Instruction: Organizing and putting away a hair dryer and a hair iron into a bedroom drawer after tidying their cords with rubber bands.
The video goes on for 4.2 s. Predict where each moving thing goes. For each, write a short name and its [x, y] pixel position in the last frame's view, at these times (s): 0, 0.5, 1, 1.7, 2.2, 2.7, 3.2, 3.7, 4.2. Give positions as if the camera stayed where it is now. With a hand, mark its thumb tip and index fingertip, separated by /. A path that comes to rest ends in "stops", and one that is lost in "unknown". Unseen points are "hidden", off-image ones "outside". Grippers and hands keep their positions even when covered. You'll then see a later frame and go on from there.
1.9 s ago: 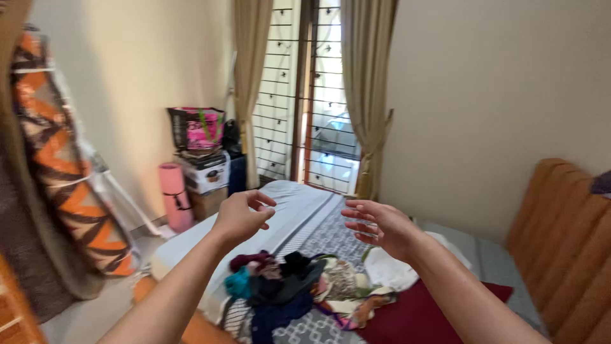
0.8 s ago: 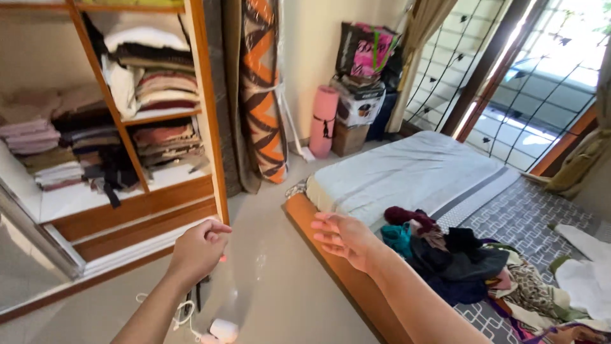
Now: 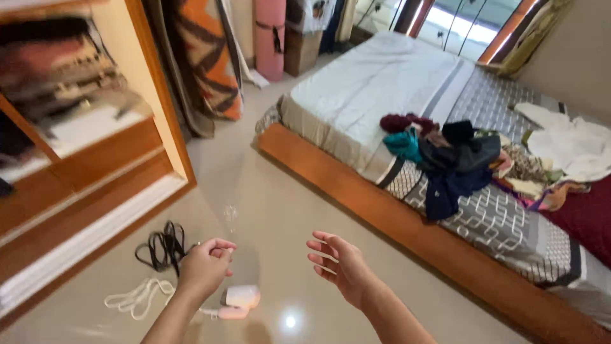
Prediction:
white and pink hair dryer with white cord: [241, 300] [241, 300] [241, 300] [265, 306] [267, 311] [287, 312] [300, 299] [302, 286] [313, 286]
left hand: [230, 252]/[233, 250] [254, 285]/[254, 276] [246, 291]/[250, 283] [239, 304]/[245, 293] [264, 305]/[262, 299] [281, 302]/[291, 292] [256, 285]/[248, 286] [221, 291]/[218, 281] [227, 281]/[228, 280]
right hand: [329, 238]/[315, 236] [309, 276]/[300, 273] [303, 265]/[299, 260] [273, 291]/[272, 269] [281, 280]/[297, 266] [298, 271]/[313, 261] [319, 265]/[336, 263] [332, 269]/[336, 257] [286, 273]/[283, 263]

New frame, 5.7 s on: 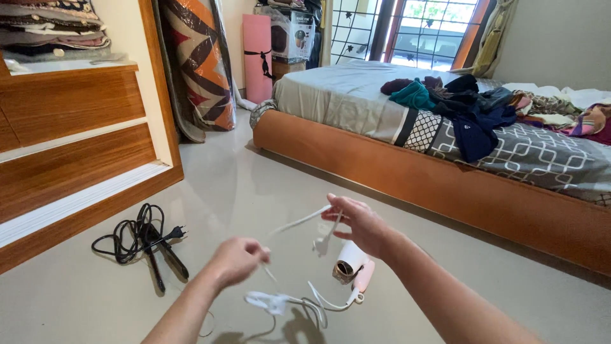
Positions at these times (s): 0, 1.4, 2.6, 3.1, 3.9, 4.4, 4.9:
white and pink hair dryer with white cord: [353, 264] [351, 275] [348, 278] [350, 280] [350, 278] [341, 275] [351, 257]
left hand: [263, 249]/[264, 257] [306, 235]/[292, 244] [273, 216]/[280, 230] [287, 232]/[283, 256] [292, 225]/[292, 238] [290, 229]/[296, 239] [253, 195]/[268, 205]
right hand: [333, 195]/[329, 208] [294, 194]/[289, 188] [295, 204]/[291, 223] [287, 203]/[283, 214] [296, 208]/[303, 225] [289, 192]/[282, 194] [300, 237]/[301, 261]

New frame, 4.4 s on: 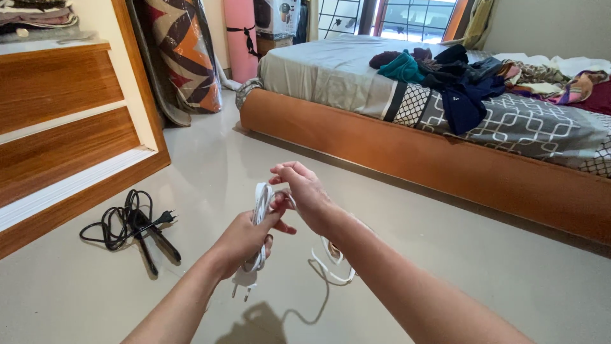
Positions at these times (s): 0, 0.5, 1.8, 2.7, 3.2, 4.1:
white and pink hair dryer with white cord: [336, 250] [345, 232] [345, 238] [345, 251] [343, 253] [347, 238]
left hand: [282, 207]/[290, 217] [242, 173]/[259, 184] [241, 175]/[245, 202] [258, 196]/[256, 217] [257, 210]/[259, 216] [267, 175]/[267, 197]
right hand: [279, 170]/[273, 172] [293, 215]/[295, 238] [278, 195]/[288, 227] [305, 190]/[325, 210] [300, 194]/[318, 216] [276, 209]/[283, 239]

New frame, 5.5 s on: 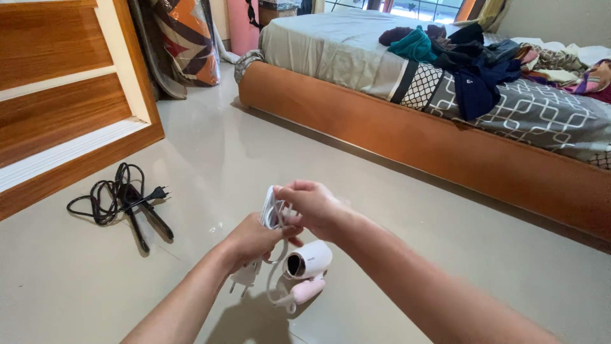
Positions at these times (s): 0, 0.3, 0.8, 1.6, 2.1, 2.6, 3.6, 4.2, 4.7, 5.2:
white and pink hair dryer with white cord: [308, 268] [298, 272] [296, 264] [301, 276] [308, 279] [315, 259] [314, 263] [291, 275] [290, 277] [275, 293]
left hand: [298, 229]/[300, 232] [281, 237]/[281, 249] [273, 228]/[273, 246] [282, 273]/[298, 241] [291, 291]/[296, 262] [288, 275]/[302, 282] [289, 278]/[292, 284] [265, 255]/[265, 264] [257, 267]/[261, 269] [238, 268]/[238, 284]
right hand: [277, 187]/[278, 196] [262, 209]/[269, 205] [285, 232]/[282, 258] [278, 240]/[273, 243] [284, 260]/[295, 229] [277, 238]/[279, 239] [287, 234]/[282, 240] [260, 220]/[255, 228] [250, 222]/[252, 233] [256, 230]/[267, 233]

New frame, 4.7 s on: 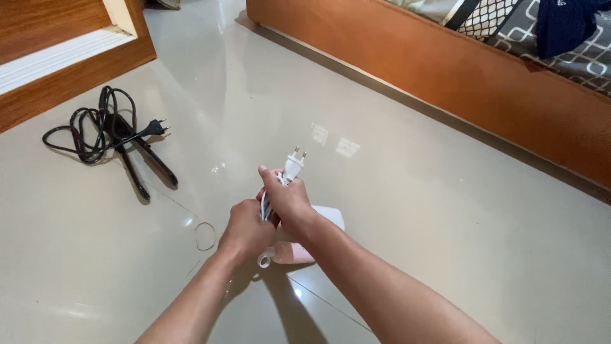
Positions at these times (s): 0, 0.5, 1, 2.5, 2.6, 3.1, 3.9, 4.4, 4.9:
white and pink hair dryer with white cord: [307, 235] [289, 250] [285, 242] [286, 232] [287, 232] [284, 233] [285, 230] [291, 233] [284, 234]
black rubber band: hidden hidden outside [286, 197] [287, 197] [287, 208] [329, 184] [324, 201] [293, 194]
left hand: [269, 222]/[273, 223] [247, 221]/[245, 238] [248, 250]/[247, 263] [281, 207]/[277, 222] [283, 206]/[282, 212] [284, 211]/[281, 220] [271, 225]/[265, 228] [283, 252]/[282, 222] [266, 228]/[269, 216]
right hand: [262, 168]/[263, 181] [270, 179]/[281, 183] outside/[256, 343] [294, 198]/[290, 192] [294, 196]/[291, 192] [292, 203]/[293, 200] [332, 173]/[315, 177] [315, 188]/[300, 194] [290, 190]/[283, 190]

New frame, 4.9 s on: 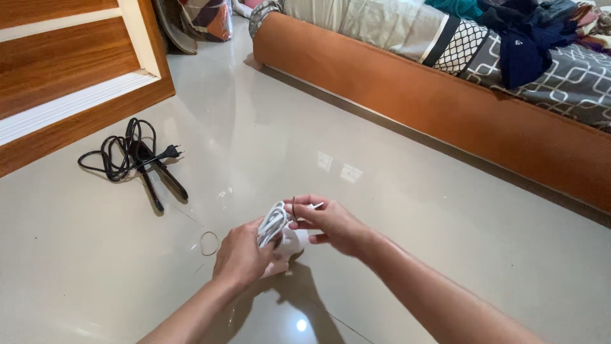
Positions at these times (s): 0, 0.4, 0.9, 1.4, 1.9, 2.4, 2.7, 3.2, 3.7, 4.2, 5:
white and pink hair dryer with white cord: [286, 246] [283, 245] [284, 248] [280, 248] [280, 243] [278, 240] [272, 236] [280, 227] [266, 223] [315, 159] outside
black rubber band: [294, 210] [282, 210] [286, 221] [295, 220] [286, 210] [273, 199] [266, 192] [260, 175] [221, 180] [299, 116] outside
left hand: [271, 240]/[273, 230] [265, 244]/[272, 226] [269, 260]/[272, 231] [259, 230]/[266, 226] [264, 232]/[262, 233] [270, 229]/[270, 229] [267, 222]/[268, 209] [274, 200]/[273, 210] [243, 198]/[242, 207] [314, 144]/[316, 155] outside
right hand: [292, 207]/[286, 207] [279, 207]/[287, 197] [281, 222]/[295, 188] [293, 208]/[297, 213] [286, 205]/[293, 201] [274, 198]/[288, 196] [259, 190]/[271, 189] [272, 174]/[296, 151] [297, 223]/[286, 238] [314, 153]/[302, 161] outside

